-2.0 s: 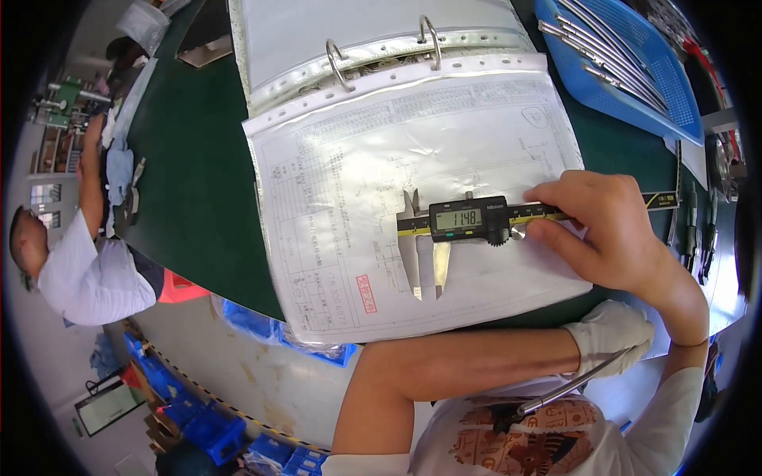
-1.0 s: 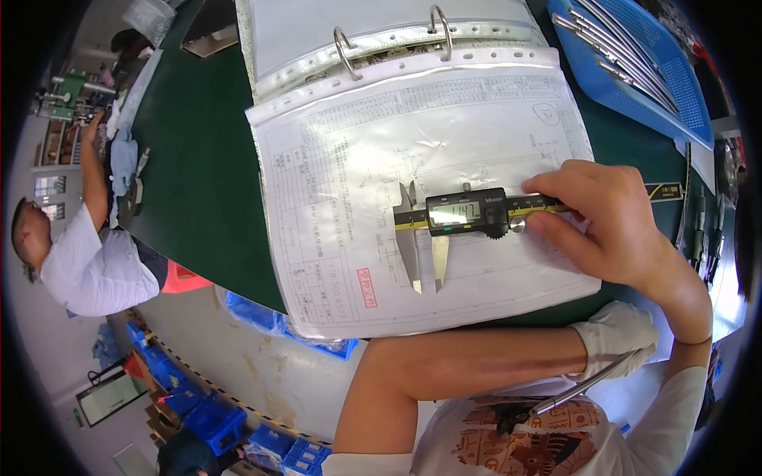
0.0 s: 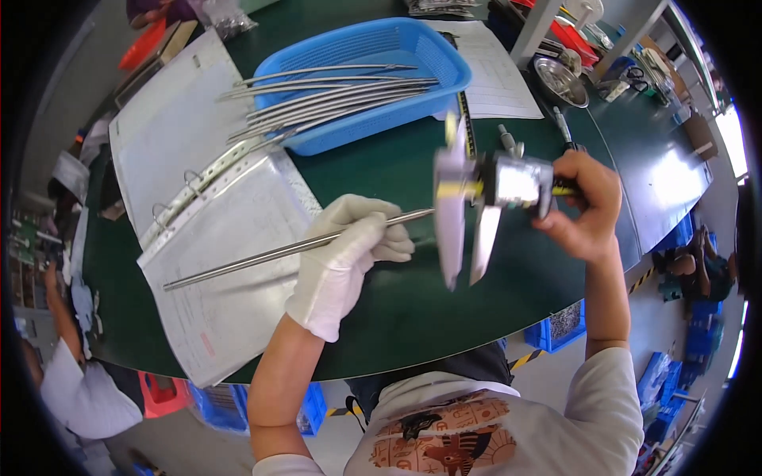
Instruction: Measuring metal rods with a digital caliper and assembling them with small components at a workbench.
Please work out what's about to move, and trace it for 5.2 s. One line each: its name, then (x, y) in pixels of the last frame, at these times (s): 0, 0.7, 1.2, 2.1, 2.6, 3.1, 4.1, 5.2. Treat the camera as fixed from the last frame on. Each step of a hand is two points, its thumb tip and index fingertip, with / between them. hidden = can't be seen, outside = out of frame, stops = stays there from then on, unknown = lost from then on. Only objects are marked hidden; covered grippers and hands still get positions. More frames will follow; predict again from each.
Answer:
digital caliper with black display: (519, 183) (477, 278) (465, 259) (467, 261) (469, 263) (471, 267) (473, 262) (457, 270)
long steel rod: (304, 245) (333, 248) (346, 241) (351, 255) (353, 254) (355, 253) (335, 251) (271, 125)
left hand: (384, 219)/(397, 213) (357, 226)/(382, 220) (355, 224)/(376, 217) (370, 239)/(389, 234) (374, 241)/(392, 242) (376, 245)/(395, 251) (361, 232)/(384, 233) (317, 87)/(336, 84)
right hand: (529, 225)/(554, 182) (501, 269)/(540, 225) (491, 265)/(535, 225) (490, 267)/(538, 228) (493, 267)/(536, 229) (496, 269)/(532, 231) (495, 270)/(525, 232) (496, 267)/(529, 243)

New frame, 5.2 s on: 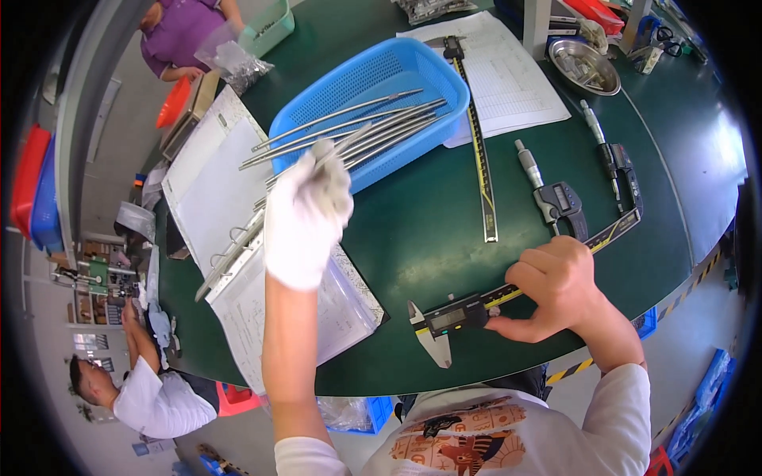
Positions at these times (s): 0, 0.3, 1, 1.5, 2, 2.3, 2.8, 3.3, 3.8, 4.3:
digital caliper with black display: (456, 317) (459, 311) (457, 307) (460, 291) (483, 286) (479, 289) (479, 309) stops
long steel rod: (276, 208) (310, 167) hidden hidden hidden hidden hidden hidden hidden hidden
long steel rod: (337, 113) (337, 113) (332, 110) (330, 62) (330, 280) (343, 298) (352, 313) stops
left hand: (307, 163)/(325, 154) (335, 119)/(352, 115) (268, 127)/(262, 129) (390, 54)/(405, 73) (330, 254)/(367, 247) (352, 279)/(376, 273) (369, 294)/(394, 290) (368, 297)/(392, 292) (369, 296)/(392, 296) (371, 297)/(394, 298)
right hand: (500, 312)/(534, 289) (502, 309)/(539, 287) (498, 307)/(535, 285) (500, 297)/(531, 267) (506, 303)/(566, 259) (498, 302)/(551, 264) (496, 312)/(541, 281) stops

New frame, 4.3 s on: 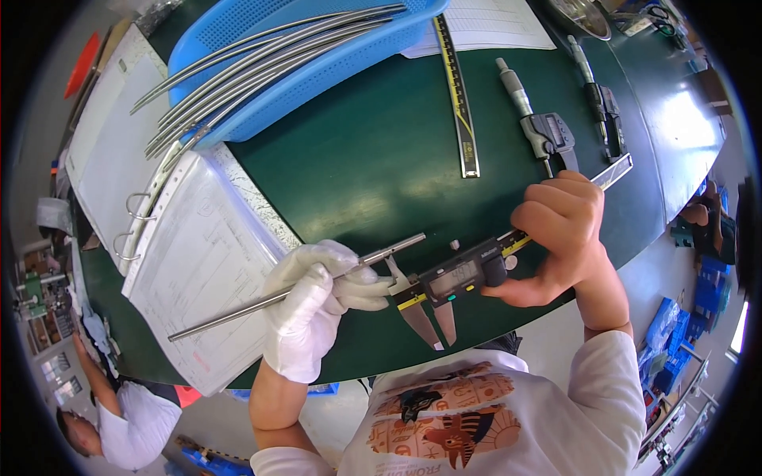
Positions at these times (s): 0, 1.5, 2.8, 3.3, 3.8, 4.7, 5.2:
digital caliper with black display: (462, 275) (449, 274) hidden (451, 269) (456, 270) (524, 242) (307, 221)
long steel rod: (298, 289) (284, 284) (289, 289) (290, 290) (292, 288) (288, 291) (408, 330)
left hand: (314, 269)/(346, 265) (291, 257)/(322, 250) (304, 266)/(333, 257) (309, 266)/(336, 259) (311, 268)/(338, 263) (359, 241)/(391, 228) (469, 277)/(476, 267)

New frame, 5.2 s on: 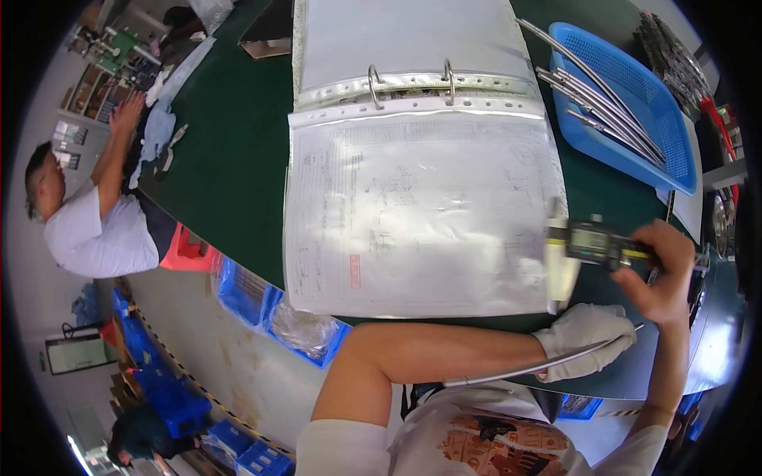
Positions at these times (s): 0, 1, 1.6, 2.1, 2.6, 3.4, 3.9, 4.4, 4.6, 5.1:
digital caliper with black display: (595, 244) (444, 223) (595, 214) (650, 326) (613, 325) (612, 330) (610, 330) (635, 343) (664, 307) (533, 245)
long steel rod: (551, 362) (555, 393) (550, 367) (552, 242) (577, 268) (574, 273) (580, 275) (533, 284) (526, 349) (535, 393)
left hand: (622, 343)/(622, 340) (624, 338)/(636, 329) (629, 329)/(642, 322) (596, 251)/(603, 253) (591, 258)/(598, 266) (590, 268)/(596, 277) (589, 268)/(596, 276) (611, 286)/(612, 287) (615, 325)/(622, 314) (603, 355)/(604, 354)
right hand: (616, 273)/(640, 247) (491, 244)/(526, 221) (620, 256)/(646, 224) (655, 344)/(672, 325) (627, 339)/(650, 327) (627, 343)/(649, 326) (628, 344)/(646, 326) (638, 348)/(657, 332) (658, 330)/(673, 309) (569, 270)/(595, 243)

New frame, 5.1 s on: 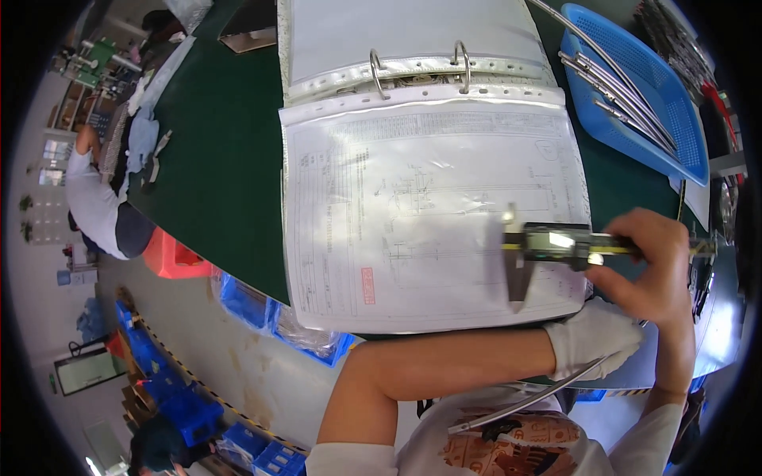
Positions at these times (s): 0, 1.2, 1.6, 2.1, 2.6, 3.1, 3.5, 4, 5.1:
digital caliper with black display: (556, 244) (496, 218) (690, 233) (675, 288) (656, 283) (684, 263) (675, 272) (667, 274) (678, 284)
long steel rod: (554, 389) (546, 406) (533, 318) (591, 310) (593, 317) (539, 284) (523, 308) (517, 331) (513, 341)
left hand: (620, 348)/(620, 347) (621, 349)/(628, 342) (632, 345)/(639, 339) (622, 327)/(627, 329) (623, 334)/(623, 323) (629, 327)/(624, 322) (622, 347)/(617, 341) (618, 356)/(616, 350) (626, 346)/(626, 339)
right hand: (594, 270)/(619, 241) (552, 251)/(577, 219) (691, 273)/(681, 282) (651, 350)/(653, 343) (647, 347)/(652, 334) (670, 293)/(688, 272) (666, 293)/(686, 274) (659, 298)/(679, 278) (663, 308)/(682, 284)

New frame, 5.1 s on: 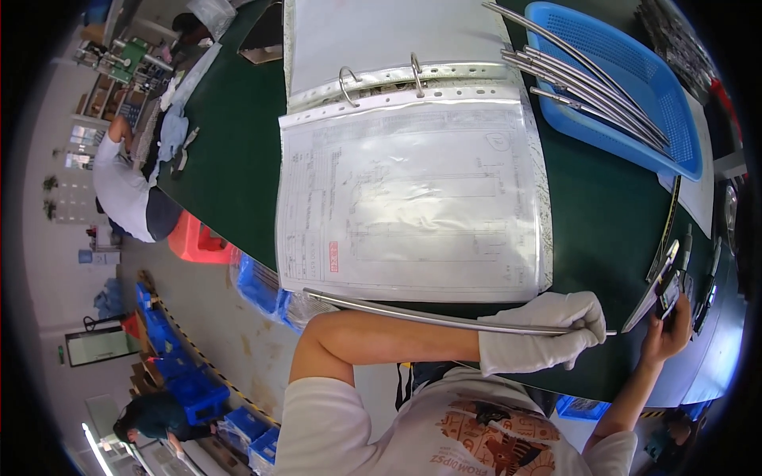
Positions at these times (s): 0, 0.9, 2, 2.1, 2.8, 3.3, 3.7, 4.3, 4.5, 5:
digital caliper with black display: (670, 292) (643, 314) (627, 314) (627, 316) (625, 313) (626, 311) (628, 313) (626, 314) (624, 313) (647, 313)
long steel rod: (467, 324) (517, 298) (521, 296) (520, 296) (522, 293) (518, 291) (519, 291) (521, 292) (524, 292) (491, 281)
left hand: (589, 345)/(591, 339) (570, 319)/(569, 315) (567, 322)/(568, 319) (566, 323)/(568, 319) (561, 319)/(561, 313) (562, 317)/(562, 311) (563, 318)/(561, 312) (563, 317)/(561, 311) (565, 318)/(561, 313) (580, 322)/(573, 322)
right hand: (651, 316)/(677, 292) (646, 322)/(675, 302) (638, 326)/(666, 315) (638, 326)/(666, 316) (638, 327)/(666, 323) (639, 322)/(665, 314) (641, 325)/(667, 315) (638, 325)/(667, 323) (639, 326)/(667, 325) (645, 327)/(669, 311)

